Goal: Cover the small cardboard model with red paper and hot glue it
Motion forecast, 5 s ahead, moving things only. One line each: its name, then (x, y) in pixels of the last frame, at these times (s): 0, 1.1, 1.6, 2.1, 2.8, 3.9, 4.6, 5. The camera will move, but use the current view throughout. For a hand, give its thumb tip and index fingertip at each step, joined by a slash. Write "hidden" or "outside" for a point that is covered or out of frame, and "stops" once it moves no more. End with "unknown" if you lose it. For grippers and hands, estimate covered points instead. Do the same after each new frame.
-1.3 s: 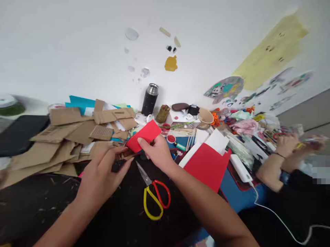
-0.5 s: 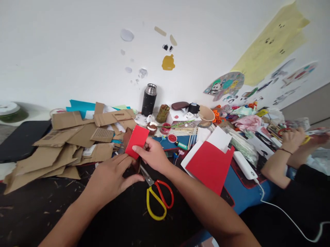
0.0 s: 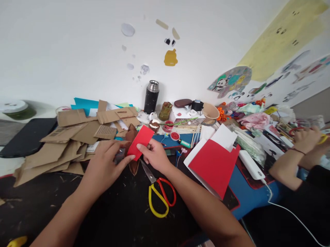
small red paper piece: (140, 142) (142, 146) (136, 147) (131, 137) (144, 144) (149, 140) (154, 136) (153, 136)
brown cardboard boat model: (133, 148) (133, 148) (133, 148) (133, 148) (133, 148) (135, 164) (139, 152) (139, 161)
left hand: (133, 154)/(129, 145) (140, 153)/(130, 153) (131, 148)/(124, 151) (125, 144)/(113, 145) (145, 158)/(136, 158) (134, 150)/(127, 151) (140, 154)/(127, 139) (133, 145)/(139, 142)
right hand: (134, 144)/(140, 148) (146, 140)/(147, 147) (148, 140)/(148, 148) (142, 148)/(140, 149) (138, 151)/(142, 154) (144, 144)/(144, 148) (149, 140)/(148, 144) (149, 141)/(147, 145)

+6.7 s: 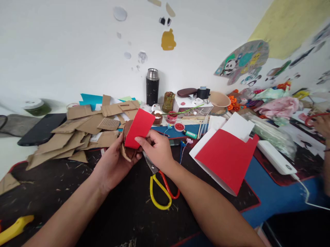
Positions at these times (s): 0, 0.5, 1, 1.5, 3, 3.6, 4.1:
left hand: (126, 132)/(135, 133) (126, 135)/(137, 138) (127, 137)/(136, 141) (127, 134)/(134, 141) (126, 135)/(133, 142) stops
right hand: (134, 138)/(139, 141) (133, 138)/(141, 142) (134, 138)/(141, 143) (132, 138)/(140, 143) (130, 144)/(135, 141) (131, 142)/(137, 142) (130, 140)/(135, 140)

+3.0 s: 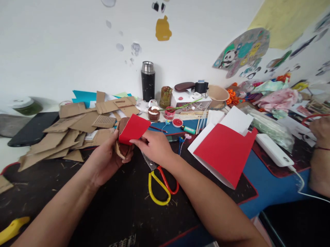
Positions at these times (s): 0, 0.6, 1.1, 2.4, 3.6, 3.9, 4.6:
right hand: (127, 141)/(132, 139) (127, 139)/(134, 139) (126, 138)/(131, 138) (132, 132)/(142, 137) (134, 136)/(145, 142) (134, 136)/(145, 141) (130, 133)/(141, 137)

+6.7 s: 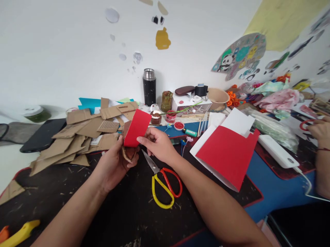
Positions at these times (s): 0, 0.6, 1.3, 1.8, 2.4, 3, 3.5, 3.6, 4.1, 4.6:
small red paper piece: (137, 128) (139, 129) (141, 126) (135, 134) (107, 127) (102, 125) (100, 125) (101, 125) (98, 126) (91, 126)
brown cardboard boat model: (129, 148) (128, 144) (125, 137) (122, 131) (128, 130) stops
scissors with yellow and red handles: (160, 175) (160, 175) (160, 175) (160, 175) (160, 175) (160, 173) (160, 181) (156, 182) (140, 181) (127, 177)
right hand: (132, 138)/(143, 140) (129, 142)/(138, 137) (131, 141)/(138, 139) (126, 149)/(134, 149) (137, 146)/(143, 150) (169, 193)/(161, 179) (155, 188)/(161, 186) (157, 185)/(159, 185) (146, 186)/(141, 186) (137, 193)/(122, 183)

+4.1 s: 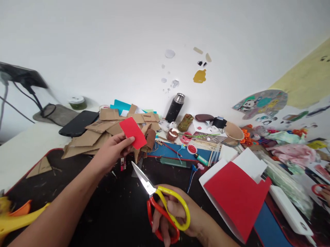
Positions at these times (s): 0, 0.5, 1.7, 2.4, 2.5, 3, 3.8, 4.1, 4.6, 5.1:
small red paper piece: (133, 133) (127, 132) (133, 137) stops
scissors with yellow and red handles: (156, 198) (148, 190) (150, 183) (148, 183) (149, 183) (149, 184) (148, 184) (148, 184) (148, 188) (144, 217)
left hand: (139, 139)/(130, 145) (131, 136)/(125, 140) (136, 144)/(134, 144) (137, 144)/(135, 144) stops
right hand: (167, 206)/(152, 202) (165, 212)/(138, 193) (141, 192)/(137, 184) (139, 193)/(135, 184) (138, 193)/(135, 184) (139, 193)/(134, 184) (138, 193)/(135, 184) (139, 193)/(135, 184) (139, 197)/(134, 189) (144, 235)/(139, 210)

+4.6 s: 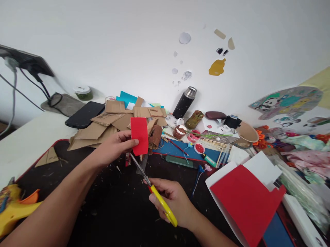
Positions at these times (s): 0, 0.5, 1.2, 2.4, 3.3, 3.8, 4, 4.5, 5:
small red paper piece: (140, 136) (139, 135) (162, 150) (181, 144) (181, 143) (178, 144) (180, 145) (176, 148) (164, 151)
brown cardboard boat model: (154, 135) (154, 135) (154, 136) hidden (164, 166) (152, 156) (152, 155) (152, 154) (150, 159)
scissors with yellow and red handles: (152, 187) (147, 215) stops
left hand: (145, 143)/(142, 142) (145, 143)/(141, 142) (153, 150)/(144, 155) unknown
right hand: (144, 198)/(138, 186) (147, 233)/(143, 207) (162, 149)/(163, 157) (183, 145)/(178, 152) (182, 144)/(179, 153) (181, 147)/(176, 153) (182, 148)/(177, 153) (178, 150)/(173, 156) (162, 156)/(163, 162)

